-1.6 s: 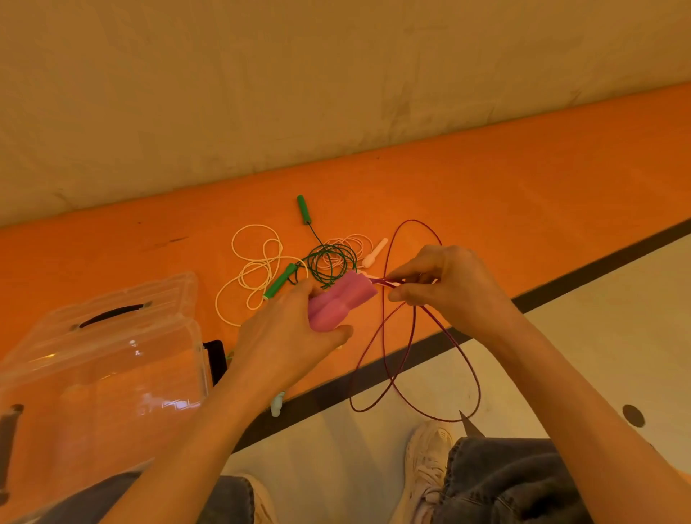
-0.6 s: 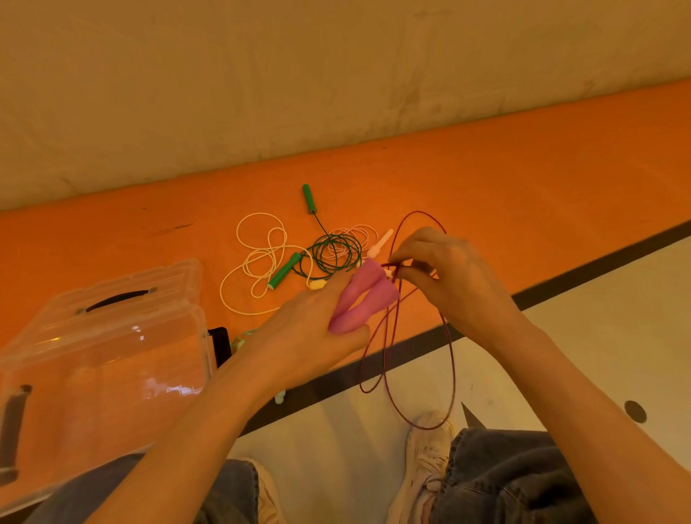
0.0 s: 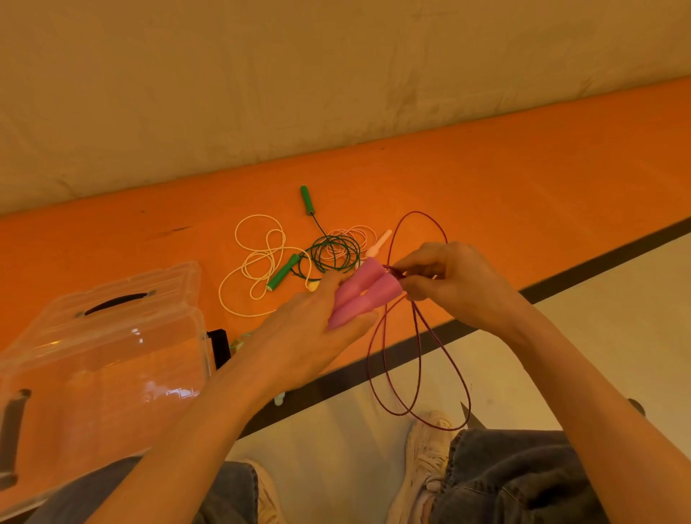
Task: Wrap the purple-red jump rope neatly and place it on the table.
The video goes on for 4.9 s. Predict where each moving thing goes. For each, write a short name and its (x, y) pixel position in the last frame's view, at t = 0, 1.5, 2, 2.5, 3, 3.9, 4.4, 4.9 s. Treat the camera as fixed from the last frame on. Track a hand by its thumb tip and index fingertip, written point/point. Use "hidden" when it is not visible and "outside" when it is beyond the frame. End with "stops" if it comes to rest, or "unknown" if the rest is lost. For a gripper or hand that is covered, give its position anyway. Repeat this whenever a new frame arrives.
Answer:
purple-red jump rope with pink handles: (364, 293) (384, 279) (388, 280) (386, 283) (379, 282) (384, 280) (385, 281) (389, 285)
left hand: (376, 313)/(356, 284) (391, 306)/(372, 250) (395, 308)/(371, 274) (392, 308)/(358, 291) (391, 313)/(353, 292) (402, 310)/(370, 279) (382, 316)/(363, 276) (374, 324)/(363, 277)
right hand: (399, 280)/(386, 270) (424, 254)/(411, 247) (426, 249)/(409, 239) (414, 230)/(401, 234) (411, 237)/(400, 227) (386, 237)/(376, 239) (377, 236)/(376, 233) (390, 234)/(392, 235)

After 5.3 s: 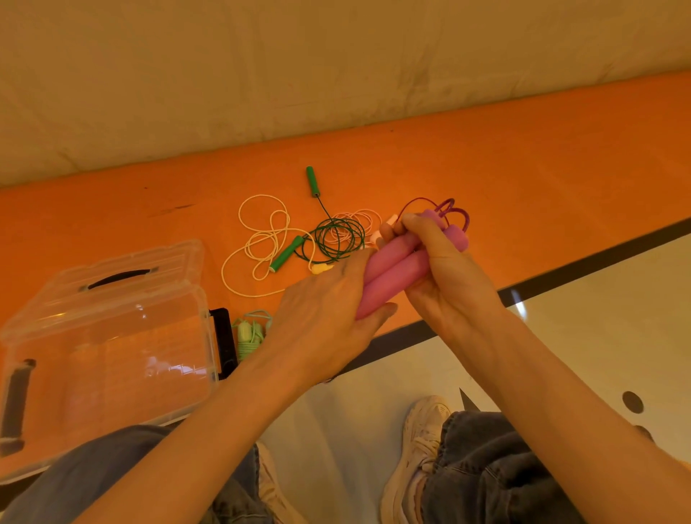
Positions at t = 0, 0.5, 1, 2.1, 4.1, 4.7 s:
purple-red jump rope with pink handles: (399, 267) (402, 264) (404, 260) (366, 254) (411, 335) (424, 348)
left hand: (401, 301)/(380, 246) (406, 295)/(384, 249) (411, 288)/(392, 223) (376, 281)/(362, 222) (406, 362)/(403, 258) (412, 381)/(429, 313)
right hand: (394, 217)/(399, 217) (403, 213)/(406, 215) (409, 207)/(411, 212) (397, 290)/(383, 286) (389, 260)/(389, 254) (412, 280)/(396, 264)

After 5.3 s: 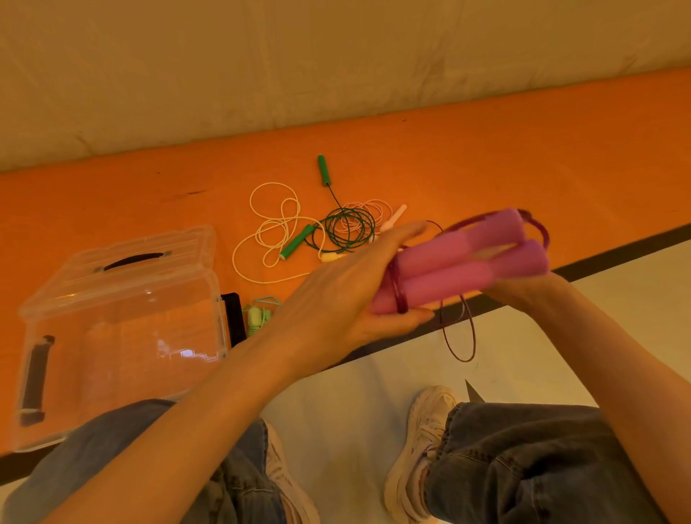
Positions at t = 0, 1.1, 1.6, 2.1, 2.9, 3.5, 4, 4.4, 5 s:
purple-red jump rope with pink handles: (437, 270) (392, 233) (387, 238) (379, 229) (366, 250) (409, 318) (425, 330) (429, 328) (436, 318)
left hand: (437, 319)/(431, 219) (404, 274)/(375, 211) (395, 284)/(373, 198) (372, 268)/(354, 191) (366, 277)/(352, 200) (411, 339)/(405, 234) (416, 355)/(419, 295) (420, 359)/(429, 293) (430, 348)/(437, 279)
right hand: (428, 271)/(420, 263) (398, 296)/(385, 296) (412, 291)/(402, 304) (388, 287)/(373, 294) (448, 282)/(446, 275) (412, 230)/(415, 225) (411, 251)/(411, 243) (418, 252)/(417, 248) (419, 270)/(410, 266)

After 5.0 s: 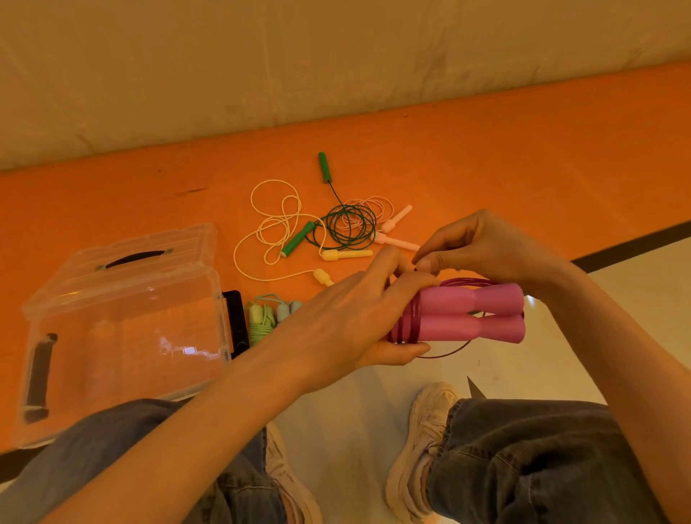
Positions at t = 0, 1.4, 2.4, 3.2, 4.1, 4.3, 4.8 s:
purple-red jump rope with pink handles: (437, 314) (392, 264) (368, 263) (416, 320) (439, 321) (429, 279) (379, 226)
left hand: (431, 345)/(438, 275) (397, 306)/(367, 257) (361, 297)/(341, 253) (414, 343)/(411, 242) (437, 353)/(440, 280) (431, 312)/(426, 239) (387, 255)/(368, 204)
right hand: (420, 266)/(411, 262) (406, 300)/(393, 307) (433, 274)/(426, 261) (408, 246)/(416, 237) (431, 263)/(421, 242) (445, 268)/(431, 254) (395, 276)/(382, 277)

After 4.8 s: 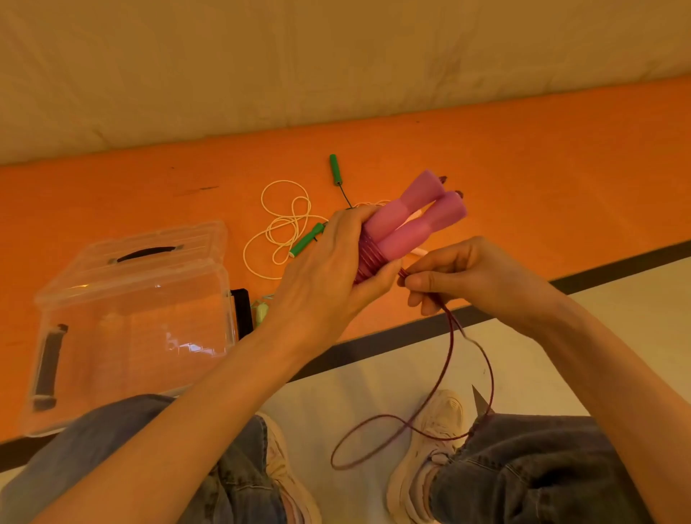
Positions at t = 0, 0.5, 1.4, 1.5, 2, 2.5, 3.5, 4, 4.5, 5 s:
purple-red jump rope with pink handles: (395, 231) (390, 241) (379, 256) (378, 252) (359, 245) (404, 297) (422, 316) (433, 304) (397, 257) (386, 272)
left hand: (403, 260)/(385, 208) (399, 268)/(379, 211) (385, 284)/(367, 209) (380, 281)/(362, 211) (360, 276)/(346, 214) (413, 318)/(407, 218) (421, 353)/(430, 282) (436, 343)/(435, 263) (402, 290)/(381, 231) (382, 306)/(376, 245)
right hand: (410, 281)/(396, 282) (402, 281)/(391, 294) (390, 298)/(378, 310) (392, 294)/(376, 304) (436, 282)/(433, 283) (439, 237)/(429, 240) (417, 253)/(406, 252) (426, 284)/(419, 284) (406, 311)/(403, 315) (406, 329)/(407, 342)

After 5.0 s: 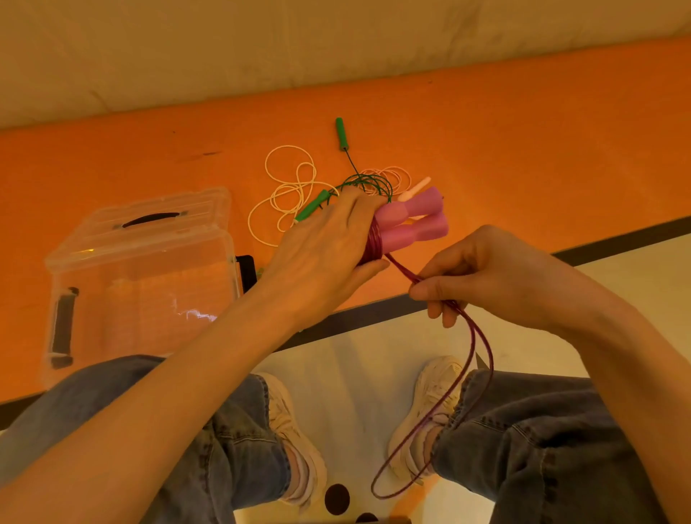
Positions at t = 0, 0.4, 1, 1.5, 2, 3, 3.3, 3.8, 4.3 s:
purple-red jump rope with pink handles: (391, 228) (393, 237) (390, 235) (417, 280) (426, 284) (403, 231) (397, 232) (383, 230) (379, 234)
left hand: (386, 264)/(381, 201) (381, 274)/(382, 213) (400, 260)/(383, 209) (425, 302)/(419, 227) (427, 317)/(432, 243) (418, 264)/(390, 206) (411, 264)/(385, 212) (384, 264)/(369, 208) (385, 266)/(369, 215)
right hand: (410, 285)/(411, 298) (395, 286)/(394, 301) (426, 282)/(423, 295) (438, 221)/(423, 219) (424, 230)/(415, 227) (432, 269)/(428, 275) (418, 279)/(411, 286) (397, 287)/(395, 303) (465, 274)/(451, 284)

